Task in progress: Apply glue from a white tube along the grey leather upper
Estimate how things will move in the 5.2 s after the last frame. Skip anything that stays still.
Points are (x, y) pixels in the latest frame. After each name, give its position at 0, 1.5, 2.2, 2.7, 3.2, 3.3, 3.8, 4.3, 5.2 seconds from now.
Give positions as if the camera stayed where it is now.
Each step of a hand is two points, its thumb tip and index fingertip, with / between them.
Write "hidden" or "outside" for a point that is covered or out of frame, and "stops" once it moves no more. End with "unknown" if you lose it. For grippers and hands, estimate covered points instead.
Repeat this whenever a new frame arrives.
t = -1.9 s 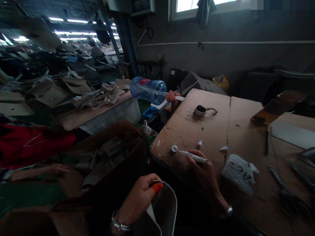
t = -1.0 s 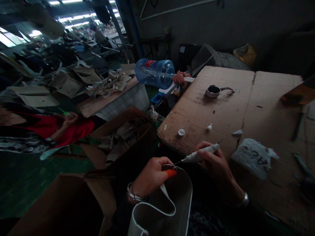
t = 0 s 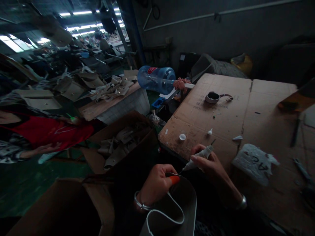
grey leather upper: (173, 211) (162, 201) (159, 217) (161, 222) (160, 223) (158, 224) (148, 233) outside (106, 210)
white glue tube: (199, 158) (204, 144) (198, 157) (195, 160) (192, 161) (193, 165) (205, 166) (182, 165) (155, 184)
left hand: (180, 179)/(179, 182) (166, 172)/(165, 174) (168, 179)/(166, 179) (170, 182)/(168, 181) (169, 181)/(168, 179) (167, 181)/(166, 178) (156, 183)/(155, 182) outside/(10, 233) (63, 221)/(62, 219)
right hand: (191, 156)/(193, 157) (193, 143)/(194, 142) (188, 155)/(189, 159) (183, 162)/(185, 167) (181, 163)/(181, 168) (181, 168)/(179, 170) (190, 165)/(187, 161) (168, 160)/(171, 153) (145, 189)/(144, 179)

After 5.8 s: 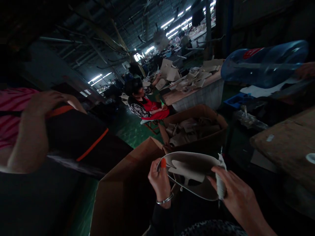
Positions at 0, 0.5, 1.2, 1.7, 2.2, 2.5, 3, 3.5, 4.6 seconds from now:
white glue tube: (220, 178) (220, 180) (229, 181) stops
left hand: (163, 160)/(163, 161) (164, 161)/(164, 161) (165, 161)/(164, 162) (166, 162)/(166, 166) stops
right hand: (212, 179)/(211, 171) (212, 183)/(210, 173) (216, 183)/(217, 177) stops

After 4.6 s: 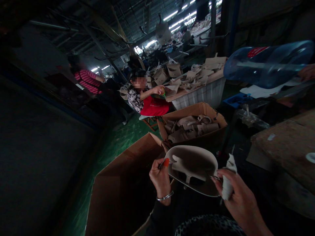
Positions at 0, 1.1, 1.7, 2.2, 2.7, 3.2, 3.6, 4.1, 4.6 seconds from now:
grey leather upper: (192, 170) (207, 176) (200, 199) (201, 207) (202, 205) (222, 209) (241, 205) (254, 184) (258, 181)
white glue tube: (229, 178) (271, 175) (217, 160) (212, 155) (215, 164) (252, 164) (276, 170) outside outside
left hand: (167, 159)/(165, 161) (170, 176)/(165, 179) (177, 183)/(169, 169) (181, 191)/(177, 163) (202, 163)/(205, 155) (236, 176)/(240, 167) (262, 176)/(257, 171) (262, 164)/(253, 166) (268, 161)/(259, 163)
right hand: (215, 180)/(216, 174) (246, 177)/(250, 169) (208, 170)/(207, 163) (202, 165)/(202, 153) (208, 171)/(208, 166) (241, 167)/(238, 158) (263, 171)/(262, 163) outside outside

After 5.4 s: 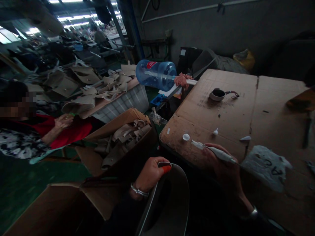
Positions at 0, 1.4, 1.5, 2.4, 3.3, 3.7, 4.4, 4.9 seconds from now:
grey leather upper: (166, 200) (168, 205) (168, 205) (161, 198) (159, 209) (159, 210) (154, 214) (137, 226)
white glue tube: (217, 153) (190, 157) (191, 156) (207, 153) (191, 158) (186, 157) (185, 166) (158, 180)
left hand: (172, 167)/(172, 167) (173, 176)/(173, 176) (172, 176)/(172, 176) (165, 163)/(163, 163) (164, 168)/(164, 169) (164, 171)/(164, 171) (159, 171)/(158, 170) (126, 176)/(125, 176)
right hand: (204, 150)/(204, 147) (183, 156)/(191, 166) (183, 156)/(189, 166) (200, 152)/(197, 145) (184, 157)/(185, 166) (180, 157)/(184, 167) (176, 169)/(173, 165) (148, 194)/(147, 179)

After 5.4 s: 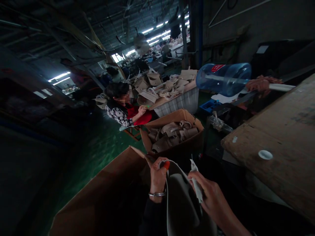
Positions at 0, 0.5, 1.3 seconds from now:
grey leather upper: (185, 202) (182, 203) (191, 213)
white glue tube: (196, 182) (196, 181) (201, 190)
left hand: (169, 163)/(168, 162) (169, 165)/(169, 162) (171, 170)/(172, 171)
right hand: (195, 190)/(188, 185) (193, 188)/(188, 184) (197, 195)/(191, 193)

